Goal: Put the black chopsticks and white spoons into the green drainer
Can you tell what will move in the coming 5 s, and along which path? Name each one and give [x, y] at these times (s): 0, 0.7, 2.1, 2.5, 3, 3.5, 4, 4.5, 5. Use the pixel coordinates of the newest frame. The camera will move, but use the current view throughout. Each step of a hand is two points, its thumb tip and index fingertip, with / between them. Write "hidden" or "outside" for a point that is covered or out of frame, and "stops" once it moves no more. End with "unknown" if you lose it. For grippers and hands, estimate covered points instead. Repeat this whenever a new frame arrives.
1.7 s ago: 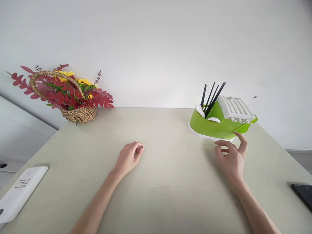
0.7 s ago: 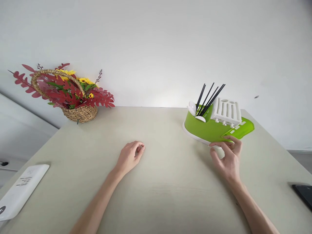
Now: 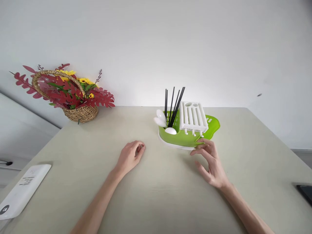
green drainer with white rack: [188, 130] [181, 132] [177, 134] stops
bunch of black chopsticks: [172, 109] [172, 109] [172, 109] [172, 109] [172, 109] [160, 112] [161, 113] [141, 98] [101, 137]
left hand: [145, 147]/[144, 150] [145, 147]/[144, 149] [138, 140]/[139, 143] [113, 100]/[112, 96] [162, 78]/[139, 78] [176, 96]/[165, 92] [173, 93]/[174, 99] [125, 52]/[140, 53] [89, 105]/[92, 92]
right hand: [196, 161]/[192, 157] [191, 167]/[186, 161] [203, 154]/[203, 152] [202, 150]/[205, 145] [201, 150]/[203, 145] [200, 149]/[202, 145] [199, 149]/[200, 146] [199, 150]/[199, 146] [199, 152]/[199, 148]

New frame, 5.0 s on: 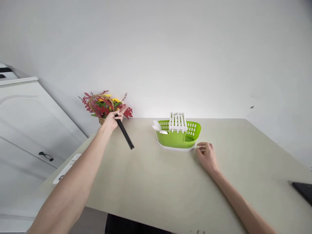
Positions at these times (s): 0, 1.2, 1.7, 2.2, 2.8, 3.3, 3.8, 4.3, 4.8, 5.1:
bunch of black chopsticks: [125, 133] [119, 161] [120, 165] [116, 162] [116, 163] [118, 167] [120, 160] stops
left hand: [121, 112]/[123, 105] [135, 138]/[133, 137] [132, 139]/[131, 138] [133, 141]/[134, 139] [134, 141]/[134, 138] [137, 140]/[136, 137] [153, 171]/[148, 182] [154, 175]/[150, 185] stops

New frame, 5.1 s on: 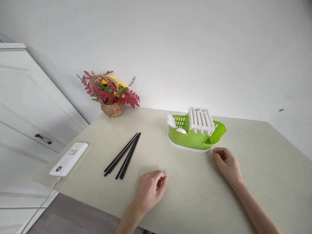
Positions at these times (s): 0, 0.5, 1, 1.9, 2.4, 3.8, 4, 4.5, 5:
bunch of white spoons: [174, 124] [174, 124] [174, 124] [174, 124] [177, 121] [180, 116] [175, 113] [173, 114] [181, 118]
left hand: [166, 177]/[162, 187] [166, 176]/[161, 186] [167, 149]/[163, 140] [185, 126]/[180, 115] [184, 123]/[179, 116] [184, 115]/[182, 119] [179, 101]/[176, 106] [173, 99]/[171, 105] [185, 111]/[181, 116]

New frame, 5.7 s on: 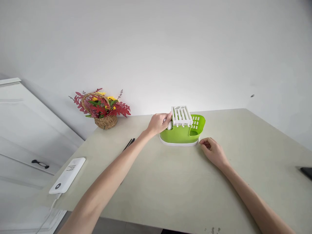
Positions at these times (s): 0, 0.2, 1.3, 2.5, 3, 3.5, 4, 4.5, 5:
bunch of white spoons: [168, 123] [169, 124] [167, 120] [147, 114] [137, 136] [137, 145] [138, 154] stops
left hand: [172, 114]/[165, 124] [171, 117]/[166, 127] [170, 124]/[168, 123] [137, 103]/[136, 112] [139, 121]/[136, 127] unknown

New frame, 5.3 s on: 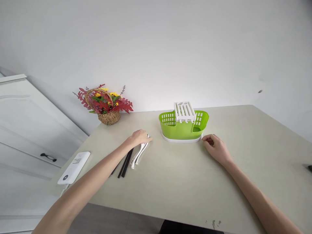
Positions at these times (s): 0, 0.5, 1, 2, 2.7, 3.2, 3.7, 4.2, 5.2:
green drainer with white rack: [183, 125] [183, 125] [183, 125] [175, 119] [148, 118] [144, 120] [142, 119] stops
left hand: [151, 140]/[145, 143] [153, 137]/[146, 139] [157, 127]/[148, 126] [178, 114]/[181, 104] [147, 111]/[148, 103] [143, 114]/[144, 105] [170, 149]/[173, 137] [168, 166]/[173, 154] [162, 167]/[167, 153]
right hand: [205, 142]/[203, 141] [205, 142]/[203, 141] [205, 142]/[203, 141] [205, 142]/[203, 141] [205, 142]/[204, 142] [206, 143]/[204, 142] [206, 144]/[204, 143] [204, 152]/[202, 151] [195, 155]/[199, 145]

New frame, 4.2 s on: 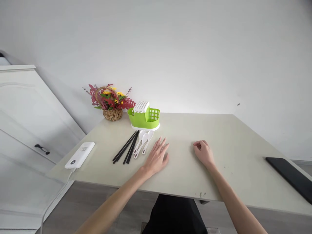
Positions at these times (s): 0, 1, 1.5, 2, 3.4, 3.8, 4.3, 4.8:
left hand: [167, 155]/[171, 145] [162, 155]/[167, 144] [161, 154]/[165, 143] [160, 155]/[163, 143] [157, 162]/[158, 147] [156, 162]/[154, 147] [155, 159]/[154, 146] [131, 148]/[127, 142]
right hand: [196, 146]/[194, 146] [188, 148]/[192, 141] [188, 148]/[192, 141] [185, 147]/[190, 140] [185, 151]/[189, 143] [186, 156]/[189, 147] [185, 160]/[187, 150] [185, 162]/[186, 146]

